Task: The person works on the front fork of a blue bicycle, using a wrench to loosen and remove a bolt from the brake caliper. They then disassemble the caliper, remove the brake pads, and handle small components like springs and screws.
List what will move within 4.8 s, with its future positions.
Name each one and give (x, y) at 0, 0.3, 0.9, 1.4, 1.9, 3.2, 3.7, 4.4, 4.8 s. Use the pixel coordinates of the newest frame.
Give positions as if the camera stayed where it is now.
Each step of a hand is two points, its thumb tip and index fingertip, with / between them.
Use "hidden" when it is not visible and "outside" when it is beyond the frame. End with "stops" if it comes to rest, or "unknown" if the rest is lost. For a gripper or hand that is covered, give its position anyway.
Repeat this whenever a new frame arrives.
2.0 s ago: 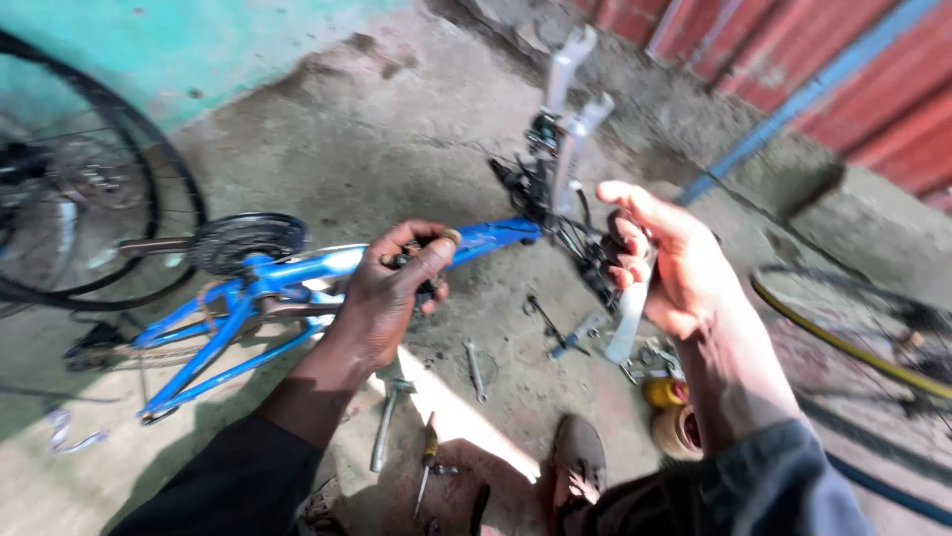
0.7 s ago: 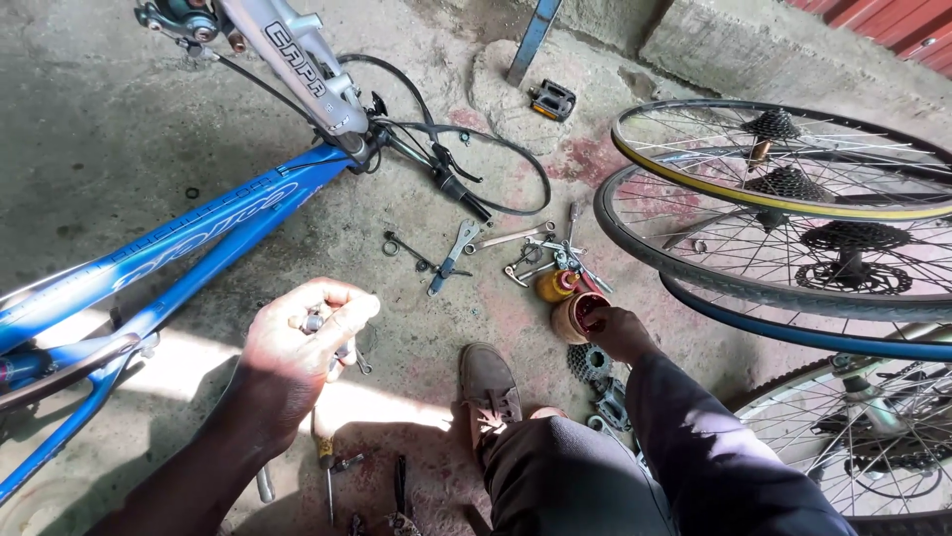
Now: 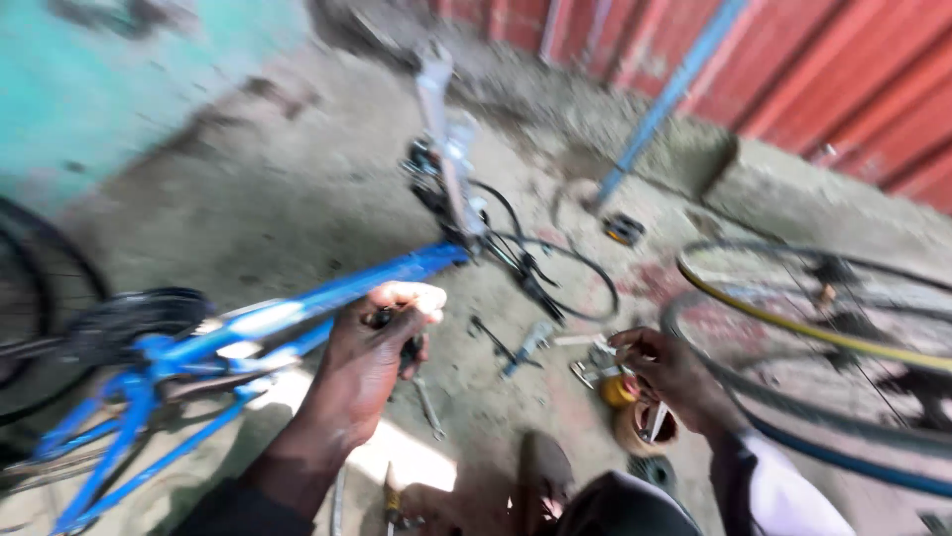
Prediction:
bunch of small metal parts and bolts: (396, 331) (308, 318) (186, 344) (182, 359) (201, 357) (180, 360) (187, 357) (191, 362) (203, 364)
small round brass washer: hidden (365, 287) (242, 298) (240, 316) (258, 308) (226, 301) (233, 300) (250, 301) (259, 303)
flat metal caliper arm: (654, 417) (541, 344) (345, 388) (310, 374) (316, 388) (313, 396) (313, 398) (315, 382) (311, 369)
left hand: (436, 306)/(436, 301) (367, 301)/(366, 286) (245, 321)/(246, 302) (233, 332)/(245, 331) (263, 333)/(269, 304) (224, 330)/(242, 280) (227, 328)/(248, 282) (217, 324)/(265, 285) (230, 325)/(286, 310)
right hand: (623, 359)/(613, 345) (504, 266)/(486, 245) (317, 305)/(307, 274) (275, 324)/(271, 261) (279, 310)/(298, 261) (288, 306)/(281, 281) (281, 313)/(274, 288) (280, 312)/(289, 257) (269, 320)/(279, 247)

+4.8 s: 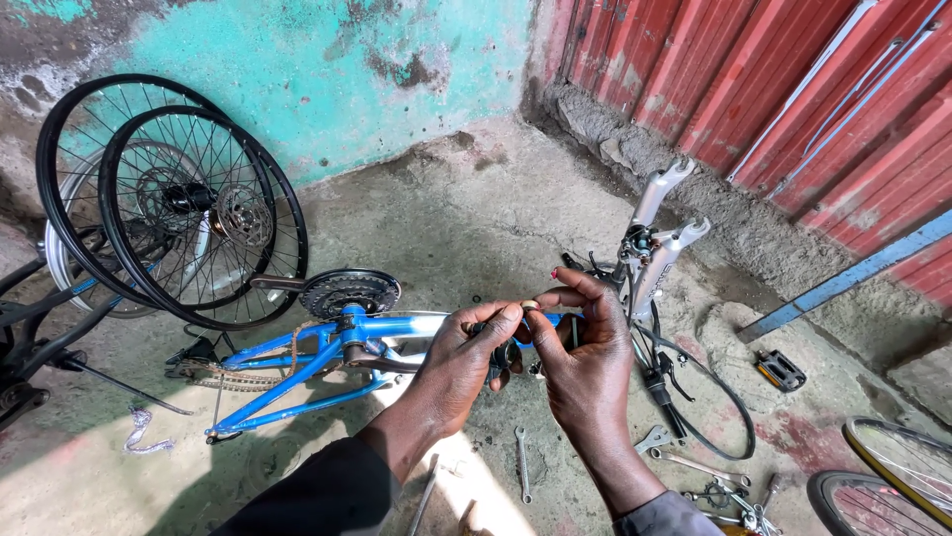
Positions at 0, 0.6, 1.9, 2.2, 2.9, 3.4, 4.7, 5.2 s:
bunch of small metal parts and bolts: (479, 329) (471, 317) (475, 317) (477, 317) (473, 313) stops
small round brass washer: (530, 305) (515, 301) (514, 299) (514, 304) (507, 301) stops
flat metal caliper arm: (541, 366) (542, 371) (559, 346) stops
left hand: (517, 310)/(538, 318) (513, 314)/(516, 308) (509, 312)/(514, 303) (514, 317)/(517, 303) (510, 316)/(512, 301) (503, 316)/(505, 302) stops
right hand: (529, 320)/(557, 273) (529, 324)/(535, 290) (524, 324)/(524, 295) (529, 323)/(527, 293) (523, 327)/(518, 297) stops

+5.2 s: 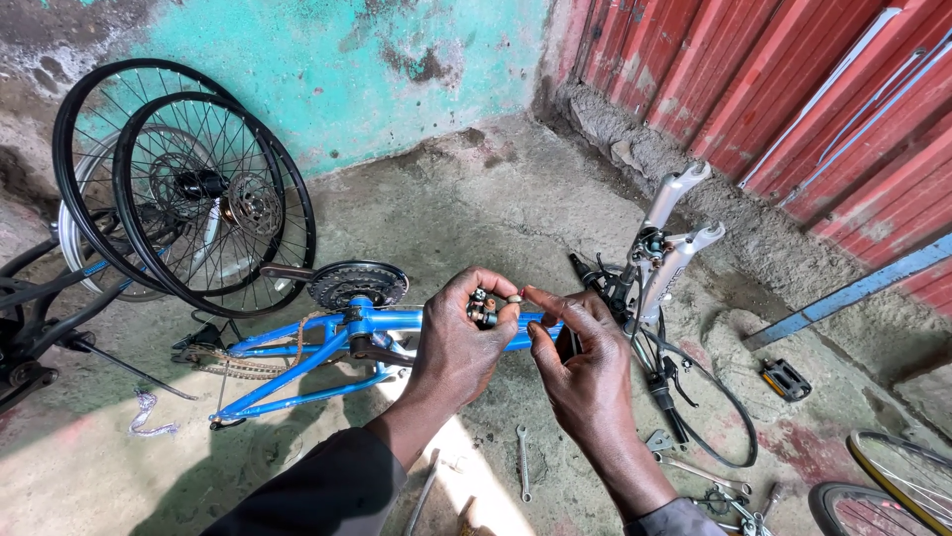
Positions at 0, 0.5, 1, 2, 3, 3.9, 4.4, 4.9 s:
bunch of small metal parts and bolts: (480, 307) (480, 306) (478, 306) (492, 318) stops
small round brass washer: (513, 299) (511, 297) (510, 297) (537, 313) (523, 302) (521, 305) stops
flat metal caliper arm: (565, 347) (562, 349) (562, 350) (550, 377) (573, 347) stops
right hand: (532, 333)/(526, 295) (533, 338)/(523, 298) (533, 338)/(522, 301) (537, 321)/(562, 272) (547, 332)/(534, 309) (545, 341)/(535, 313) (544, 341)/(530, 308) (544, 340)/(535, 314)

